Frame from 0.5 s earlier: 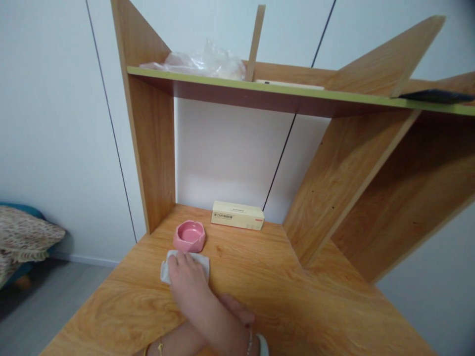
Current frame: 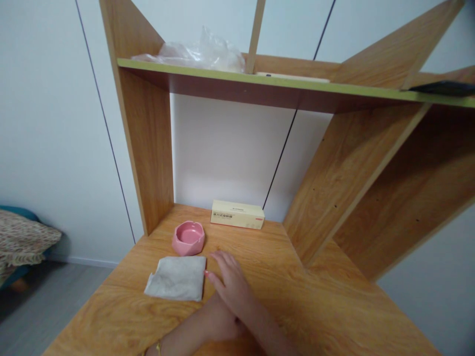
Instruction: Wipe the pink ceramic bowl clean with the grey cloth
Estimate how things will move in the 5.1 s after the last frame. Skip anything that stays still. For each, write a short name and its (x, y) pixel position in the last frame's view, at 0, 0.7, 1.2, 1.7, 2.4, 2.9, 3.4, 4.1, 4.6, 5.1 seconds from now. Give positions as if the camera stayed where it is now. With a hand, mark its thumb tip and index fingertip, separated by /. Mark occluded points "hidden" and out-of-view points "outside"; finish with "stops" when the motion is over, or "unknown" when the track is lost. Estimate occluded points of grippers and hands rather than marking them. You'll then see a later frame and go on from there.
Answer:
pink ceramic bowl: (189, 238) (189, 238) (189, 238) (189, 238) (195, 237) (221, 251) (221, 258) (216, 249) (220, 246) (222, 247)
grey folded cloth: (177, 278) (177, 278) (177, 278) (215, 275) (249, 263) stops
left hand: (250, 308)/(247, 302) (242, 318)/(241, 323) (238, 324)/(243, 323) outside (201, 253)/(200, 251) (227, 274)/(230, 274) (209, 250)/(211, 239) (211, 257)/(208, 240) (216, 264)/(214, 243) (217, 264)/(216, 244)
right hand: (207, 273)/(207, 259) (234, 275)/(227, 263) (209, 287)/(205, 274) (237, 268)/(229, 270) (256, 265)/(252, 266) (240, 282)/(232, 274) (241, 279)/(235, 270) (236, 281)/(229, 270) (237, 280)/(231, 271) (236, 278)/(233, 272)

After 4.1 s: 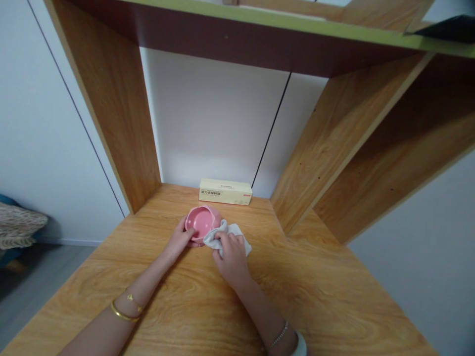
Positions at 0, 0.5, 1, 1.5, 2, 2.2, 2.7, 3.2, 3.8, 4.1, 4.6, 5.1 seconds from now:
pink ceramic bowl: (202, 223) (206, 220) (208, 221) (208, 222) (205, 221) (208, 223) (217, 226) (218, 226) (219, 227) (215, 223) (218, 226) (214, 224)
left hand: (197, 231)/(195, 216) (201, 236)/(201, 219) (203, 237)/(202, 219) (205, 235)/(203, 220) (208, 238)/(207, 229) (209, 237)/(202, 223) (218, 245)/(209, 223) (220, 242)/(214, 227) (223, 247)/(216, 230) (217, 235)/(210, 226) (219, 242)/(211, 230) (218, 239)/(211, 229)
right hand: (220, 250)/(214, 241) (221, 249)/(216, 242) (220, 247)/(218, 242) (228, 241)/(228, 232) (224, 242)/(221, 237) (226, 240)/(224, 232) (219, 243)/(216, 241) (225, 240)/(223, 246) (228, 242)/(226, 245) (223, 241)/(220, 242) (219, 243)/(216, 247) (230, 236)/(228, 234)

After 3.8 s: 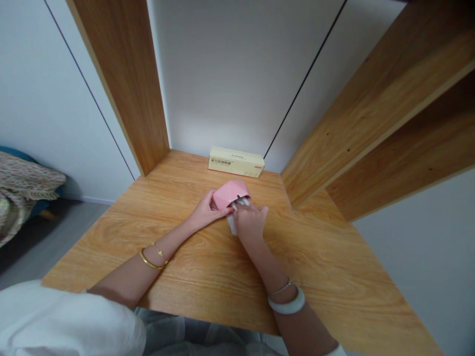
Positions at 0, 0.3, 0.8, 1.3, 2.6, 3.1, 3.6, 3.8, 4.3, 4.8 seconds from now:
pink ceramic bowl: (231, 194) (226, 190) (229, 192) (226, 191) (214, 185) (211, 182) (256, 190) (278, 201) stops
grey folded cloth: (238, 208) (237, 205) (240, 207) (236, 207) (235, 211) (232, 248) (232, 248) (232, 248) (232, 247) (243, 243)
left hand: (233, 211)/(226, 197) (227, 201)/(221, 192) (229, 207)/(222, 196) (228, 204)/(221, 195) (207, 183)/(211, 188) (199, 181)/(206, 189) (222, 195)/(225, 197) (225, 201)/(227, 203) (228, 223)/(231, 211) (227, 233)/(233, 218)
right hand: (238, 208)/(235, 211) (233, 207)/(230, 208) (228, 209)/(225, 212) (240, 204)/(238, 201) (230, 212)/(240, 200) (230, 212)/(233, 202) (271, 193)/(263, 195) (290, 204)/(284, 209) (283, 223)/(284, 237) (266, 242)/(272, 244)

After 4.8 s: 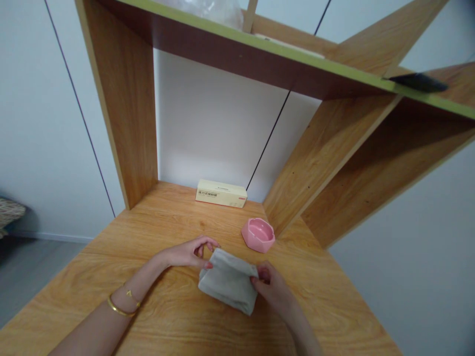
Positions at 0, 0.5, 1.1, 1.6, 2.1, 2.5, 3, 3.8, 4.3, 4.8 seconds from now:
pink ceramic bowl: (258, 235) (258, 235) (258, 235) (258, 235) (258, 235) (258, 235) (258, 235) (249, 231) (212, 224) (170, 215)
grey folded cloth: (229, 281) (263, 270) (267, 271) stops
left hand: (213, 270)/(219, 252) (213, 256)/(217, 249) (204, 237)/(207, 235) (205, 237)/(208, 234) (205, 237)/(208, 235) (206, 238)/(209, 236) (206, 237)/(208, 235) (215, 250)/(213, 253) (210, 259)/(208, 261) (213, 260)/(211, 260)
right hand: (251, 278)/(258, 279) (271, 260)/(273, 252) (205, 247)/(202, 248) (205, 254)/(202, 252) (206, 253)/(203, 253) (205, 254)/(203, 254) (206, 258)/(205, 254) (256, 229)/(253, 233) unknown

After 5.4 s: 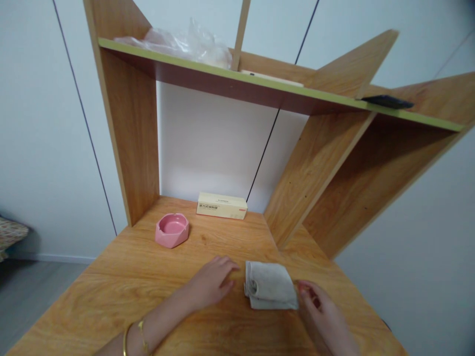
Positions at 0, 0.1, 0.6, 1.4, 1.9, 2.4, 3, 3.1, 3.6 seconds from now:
grey folded cloth: (270, 285) (272, 285) (264, 286) (215, 269) (195, 283) (198, 282) (197, 283) (192, 282) (154, 264)
left hand: (231, 285)/(240, 277) (247, 300)/(261, 287) (232, 299)/(241, 289) (197, 276)/(195, 262) (168, 277)/(166, 268) (171, 285)/(175, 282) (176, 281)/(178, 274) (172, 278)/(172, 271) (132, 266)/(128, 261)
right hand: (300, 288)/(294, 284) (301, 292)/(296, 289) (282, 289)/(290, 297) (236, 269)/(243, 273) (224, 296)/(224, 286) (207, 315)/(201, 300) (236, 313)/(241, 289) (235, 313)/(240, 289) (230, 317)/(234, 292)

